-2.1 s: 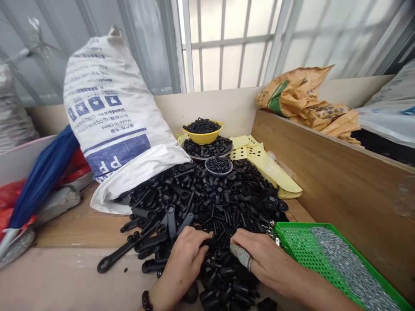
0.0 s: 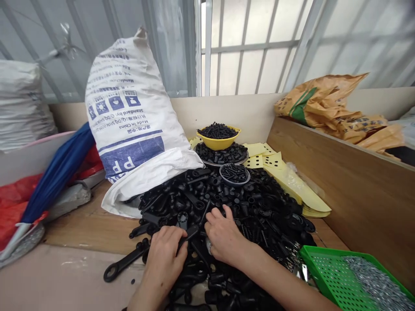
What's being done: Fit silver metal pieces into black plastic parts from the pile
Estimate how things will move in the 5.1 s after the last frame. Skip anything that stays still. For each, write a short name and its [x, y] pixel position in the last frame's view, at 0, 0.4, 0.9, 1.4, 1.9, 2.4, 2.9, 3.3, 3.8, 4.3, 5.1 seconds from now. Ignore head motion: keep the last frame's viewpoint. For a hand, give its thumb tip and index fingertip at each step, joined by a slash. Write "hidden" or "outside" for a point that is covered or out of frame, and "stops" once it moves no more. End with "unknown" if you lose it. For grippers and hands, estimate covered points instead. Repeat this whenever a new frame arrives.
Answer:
black plastic socket: [191, 232] [212, 234] [199, 232] [198, 234] [201, 237] [203, 240] [229, 254] [247, 267] [270, 296] outside hidden
left hand: [182, 240]/[187, 239] [217, 239]/[219, 235] [202, 236]/[204, 227] [199, 237]/[201, 229] [202, 240]/[204, 232] [205, 242]/[210, 233] [232, 256]/[237, 250] [255, 272]/[255, 264] [272, 304]/[284, 292] outside/[289, 307] [225, 247]/[236, 245]
right hand: [214, 243]/[210, 235] [229, 242]/[220, 243] [236, 244]/[227, 241] [217, 245]/[208, 242] [220, 246]/[215, 242] [225, 238]/[219, 238] [249, 249]/[244, 258] [288, 278]/[267, 276] [296, 310]/outside outside [249, 249]/[243, 248]

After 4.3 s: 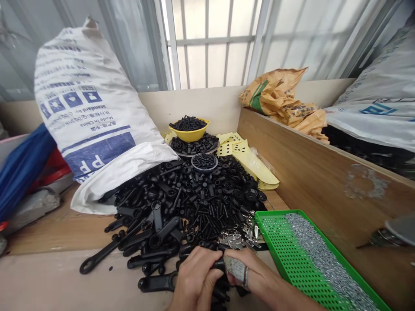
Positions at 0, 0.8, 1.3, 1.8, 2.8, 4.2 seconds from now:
black plastic socket: hidden [195, 224] [207, 218] [207, 225] hidden hidden
left hand: [218, 268]/[227, 255] [192, 226]/[201, 223] [204, 219]/[210, 226] [203, 226]/[207, 228] [181, 220]/[181, 225] [212, 241]/[214, 237]
right hand: [229, 264]/[230, 279] [213, 224]/[208, 225] [219, 223]/[213, 231] [226, 230]/[220, 236] [234, 231]/[222, 232] [229, 250]/[222, 260]

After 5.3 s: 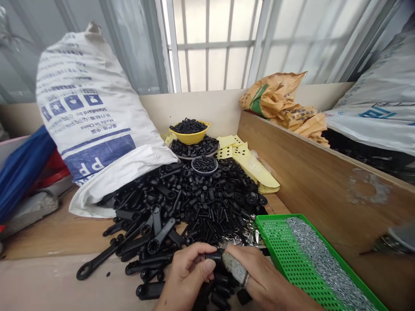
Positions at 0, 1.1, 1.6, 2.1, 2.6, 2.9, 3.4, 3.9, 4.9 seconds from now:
black plastic socket: [215, 257] [218, 273] [218, 274] [193, 229] hidden hidden hidden hidden hidden
black plastic socket: hidden hidden hidden hidden hidden hidden hidden [199, 195] [225, 266]
left hand: [214, 261]/[219, 257] [215, 264]/[220, 270] [218, 270]/[223, 268] [191, 233]/[195, 233] [185, 231]/[192, 238] [206, 214]/[206, 216] [205, 206]/[203, 204] [198, 199]/[202, 194] [231, 274]/[233, 263]
right hand: [233, 267]/[230, 281] [237, 281]/[233, 292] [229, 285]/[230, 293] [225, 228]/[215, 229] [213, 205]/[207, 209] [214, 199]/[209, 203] [231, 208]/[230, 214] [233, 202]/[230, 209] [249, 279]/[227, 269]

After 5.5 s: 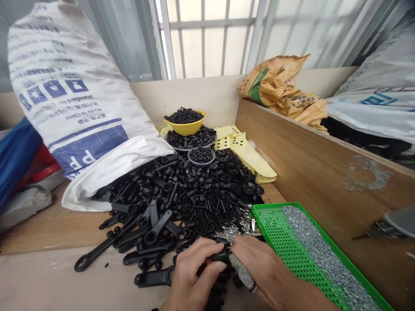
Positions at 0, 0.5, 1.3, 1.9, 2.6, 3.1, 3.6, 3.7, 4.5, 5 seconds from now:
black plastic socket: [220, 257] [224, 260] [224, 266] [224, 267] [228, 267] [225, 272] [226, 273] [221, 270] hidden hidden
left hand: [223, 263]/[230, 253] [220, 265]/[232, 256] [231, 268]/[236, 268] [230, 270]/[236, 268] [228, 274]/[237, 264] [226, 277]/[235, 265] [221, 273]/[223, 272] [216, 267]/[218, 266] [170, 208]/[175, 211] [171, 203]/[174, 210]
right hand: [238, 267]/[232, 273] [235, 263]/[237, 281] [241, 281]/[237, 288] [243, 283]/[235, 285] [239, 270]/[242, 288] [240, 271]/[243, 291] [230, 285]/[234, 291] [224, 276]/[234, 287] [213, 220]/[204, 224] [205, 203]/[200, 203]

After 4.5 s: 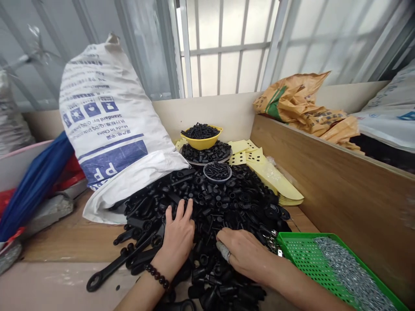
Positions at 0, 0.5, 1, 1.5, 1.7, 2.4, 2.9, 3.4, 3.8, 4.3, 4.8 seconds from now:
black plastic socket: hidden hidden hidden hidden hidden [212, 241] [236, 266] [245, 274] [251, 285] [255, 297] outside
thin black pin: hidden hidden hidden hidden hidden hidden [250, 242] [257, 271] hidden hidden hidden
left hand: [187, 225]/[191, 229] [189, 220]/[192, 228] [189, 228]/[194, 228] [177, 239]/[189, 232] [183, 232]/[191, 235] [214, 244]/[213, 240] [236, 267]/[234, 256] [247, 275]/[243, 264] [259, 293]/[251, 276] [265, 308]/[264, 293] outside/[279, 308]
right hand: [235, 245]/[225, 249] [225, 224]/[219, 223] [216, 229]/[212, 228] [215, 227]/[212, 228] [215, 228]/[212, 230] [242, 249]/[218, 241] [256, 258]/[243, 236] [268, 284]/[256, 275] [285, 298]/[256, 277] outside unknown

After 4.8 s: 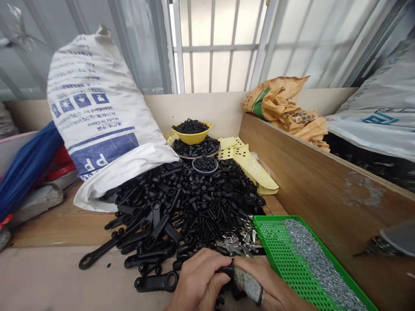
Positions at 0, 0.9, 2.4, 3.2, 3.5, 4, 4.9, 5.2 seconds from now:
black plastic socket: [226, 271] [222, 273] [218, 278] hidden hidden hidden hidden hidden
black plastic socket: hidden hidden hidden hidden hidden hidden [173, 214] [167, 220]
left hand: [230, 273]/[239, 264] [226, 275]/[232, 265] [217, 289]/[223, 274] [173, 223]/[178, 225] [177, 218]/[181, 225] [177, 217]/[182, 224] [175, 215]/[176, 204] [169, 222]/[172, 214]

